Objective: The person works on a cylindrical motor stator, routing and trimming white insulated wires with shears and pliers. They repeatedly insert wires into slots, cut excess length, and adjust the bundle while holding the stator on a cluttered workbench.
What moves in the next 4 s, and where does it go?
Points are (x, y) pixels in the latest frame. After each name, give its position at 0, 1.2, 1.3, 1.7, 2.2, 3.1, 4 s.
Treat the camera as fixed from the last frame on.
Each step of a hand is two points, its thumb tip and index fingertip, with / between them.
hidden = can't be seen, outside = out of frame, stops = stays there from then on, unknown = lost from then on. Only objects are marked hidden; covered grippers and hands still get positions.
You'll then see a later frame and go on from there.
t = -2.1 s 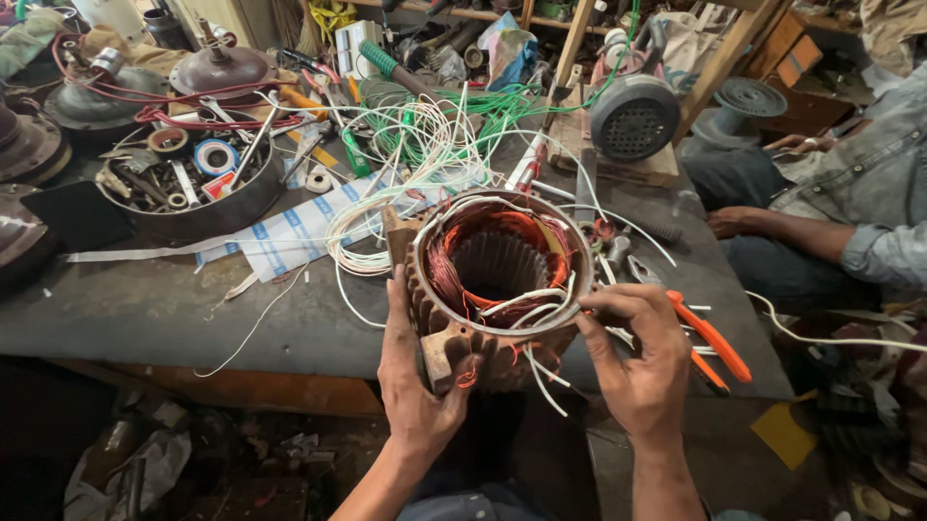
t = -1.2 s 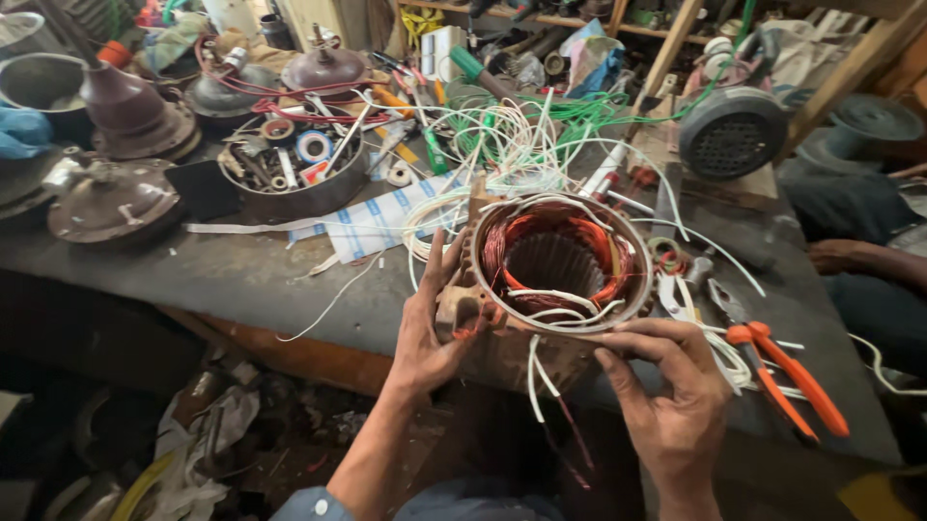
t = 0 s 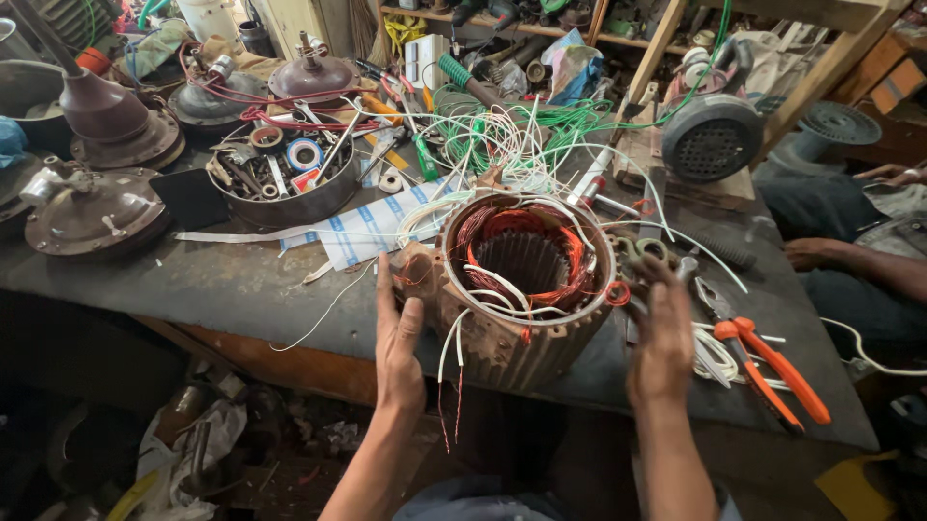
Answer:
ribbed motor stator with copper windings: (521, 287) (520, 295) (520, 295) (520, 295) (522, 297) (517, 295) (551, 371)
left hand: (414, 302)/(383, 254) (365, 227)/(408, 204) (337, 250)/(365, 220) (251, 326)/(241, 285) (437, 327)/(406, 266) (507, 337)/(463, 273) (506, 362)/(506, 356)
right hand: (661, 287)/(648, 258) (605, 373)/(616, 322) (610, 391)/(616, 357) (518, 341)/(518, 318) (545, 353)/(553, 338) (567, 309)/(578, 294) (664, 483)/(650, 473)

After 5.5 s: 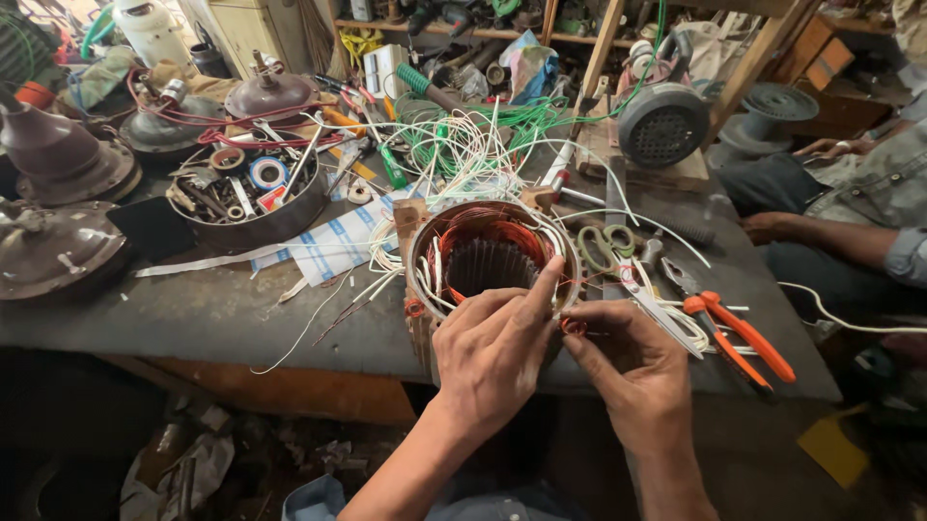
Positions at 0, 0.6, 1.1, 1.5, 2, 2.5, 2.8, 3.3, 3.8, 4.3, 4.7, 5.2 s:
left hand: (555, 316)/(555, 255) (554, 324)/(552, 252) (551, 322)/(544, 250) (553, 319)/(543, 251) (554, 320)/(543, 251) (559, 349)/(584, 316) (560, 352)/(575, 330) (557, 349)/(570, 327) (548, 321)/(562, 281) (553, 320)/(552, 280) stops
right hand: (568, 337)/(572, 310) (596, 368)/(588, 346) (581, 352)/(570, 341) (610, 351)/(609, 331) (595, 345)/(591, 315) (602, 375)/(582, 371) (582, 395)/(587, 378) (594, 382)/(590, 351) (672, 391)/(667, 362) (725, 359)/(689, 348) (601, 289)/(593, 271) (616, 289)/(604, 285)

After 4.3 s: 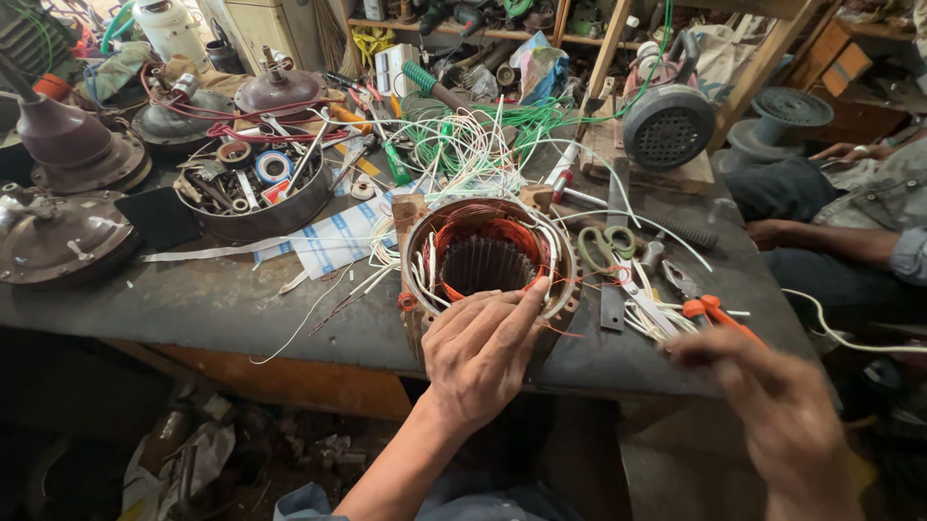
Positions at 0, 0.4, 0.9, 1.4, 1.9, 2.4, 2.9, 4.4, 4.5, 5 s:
left hand: (545, 314)/(543, 274) (542, 317)/(542, 277) (544, 317)/(543, 277) (544, 315)/(547, 277) (554, 328)/(561, 248) (558, 321)/(564, 258) (552, 318)/(553, 257) (540, 323)/(535, 290) (542, 325)/(542, 301) (544, 331)/(542, 310)
right hand: (716, 358)/(681, 347) (596, 287)/(589, 269) (611, 287)/(599, 283) (603, 269)/(596, 255) (604, 340)/(591, 293) (616, 296)/(625, 277) (635, 280)/(640, 276) (583, 268)/(570, 259) (556, 262)/(538, 248) (496, 265)/(498, 269)

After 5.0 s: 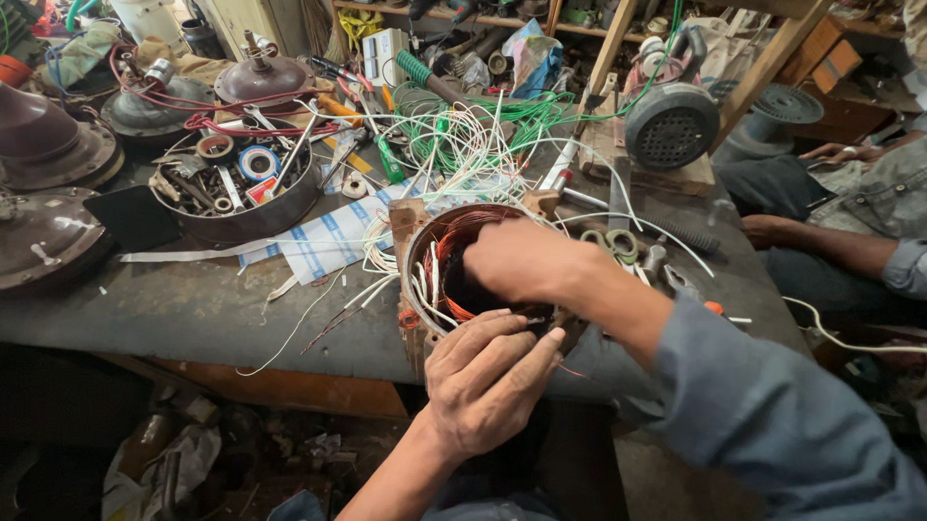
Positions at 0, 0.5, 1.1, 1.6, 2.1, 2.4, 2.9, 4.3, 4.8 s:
ribbed motor stator with copper windings: (490, 292) (489, 293) (488, 298) (486, 295) (497, 292) (503, 301) (520, 329) (508, 309) (499, 297)
left hand: (558, 353)/(559, 334) (531, 350)/(503, 301) (480, 333)/(431, 267) (475, 330)/(438, 273) (479, 336)/(431, 268) (490, 335)/(431, 277) (480, 360)/(463, 340) (513, 351)/(476, 305) (533, 345)/(495, 256)
right hand: (497, 272)/(499, 276) (572, 289)/(562, 260) (504, 313)/(499, 290) (501, 298)/(502, 287) (539, 316)/(531, 301) (566, 336)/(572, 309) (616, 414)/(573, 384) (643, 387)/(612, 344) (625, 314)/(625, 289)

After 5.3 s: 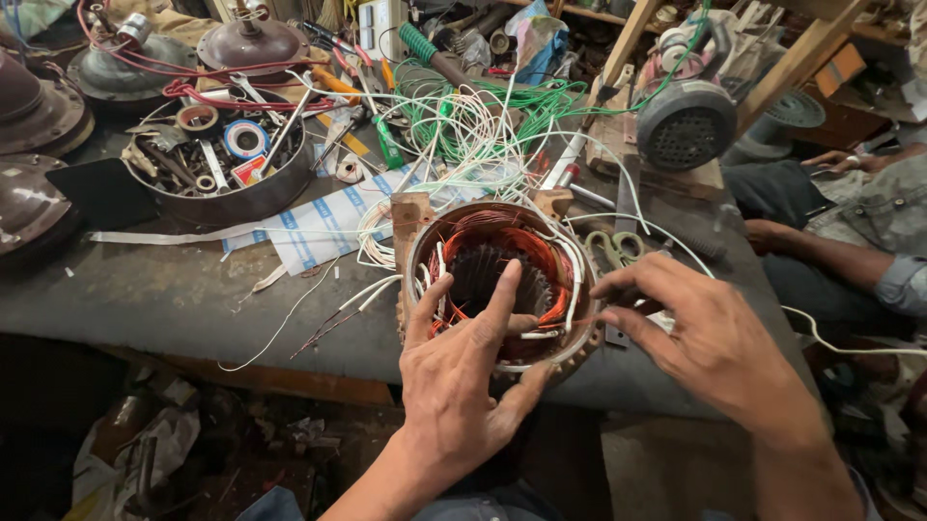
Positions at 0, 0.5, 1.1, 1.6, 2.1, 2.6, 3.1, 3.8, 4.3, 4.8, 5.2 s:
green-handled shears: (623, 260) (623, 260) (623, 260) (623, 260) (623, 260) (623, 260) (623, 260) (623, 260) (623, 260) (679, 268) (758, 326)
left hand: (544, 364)/(510, 265) (548, 363)/(510, 263) (590, 335)/(617, 248) (592, 313)/(638, 264) (592, 327)/(619, 311) (600, 323)/(605, 319) (597, 325)/(603, 324) (600, 326)/(611, 325) (615, 322)/(606, 319) stops
right hand: (607, 321)/(601, 290) (618, 328)/(606, 310) (654, 323)/(637, 302) (682, 303)/(656, 284) (682, 333)/(667, 298) (684, 315)/(681, 296) (775, 302)/(788, 288) (676, 331)/(664, 305) (720, 266)/(714, 239) (669, 281)/(678, 270) (754, 334)/(793, 303)

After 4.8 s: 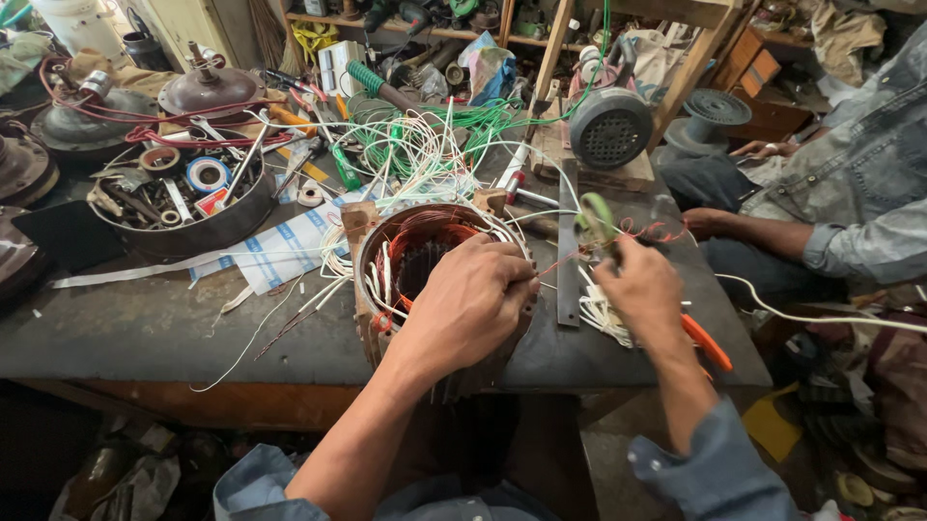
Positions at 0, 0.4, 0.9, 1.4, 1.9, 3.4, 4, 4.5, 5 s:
green-handled shears: (611, 249) (677, 287) (648, 344) (670, 353) (602, 386) (594, 390) (584, 399) (591, 425) (552, 473)
left hand: (533, 287)/(524, 289) (532, 286)/(523, 288) (536, 284)/(527, 285) (534, 283)/(524, 287) (536, 282)/(525, 284) (489, 294)/(511, 227) (461, 314)/(472, 228) (478, 436)/(460, 366) (559, 507)/(565, 439)
right hand: (605, 262)/(613, 251) (676, 296)/(705, 265) (654, 383)/(670, 339) (638, 431)/(651, 369) (570, 424)/(579, 344) (576, 442)/(593, 388) (565, 467)/(573, 409) (606, 466)/(567, 412) (584, 507)/(562, 463)

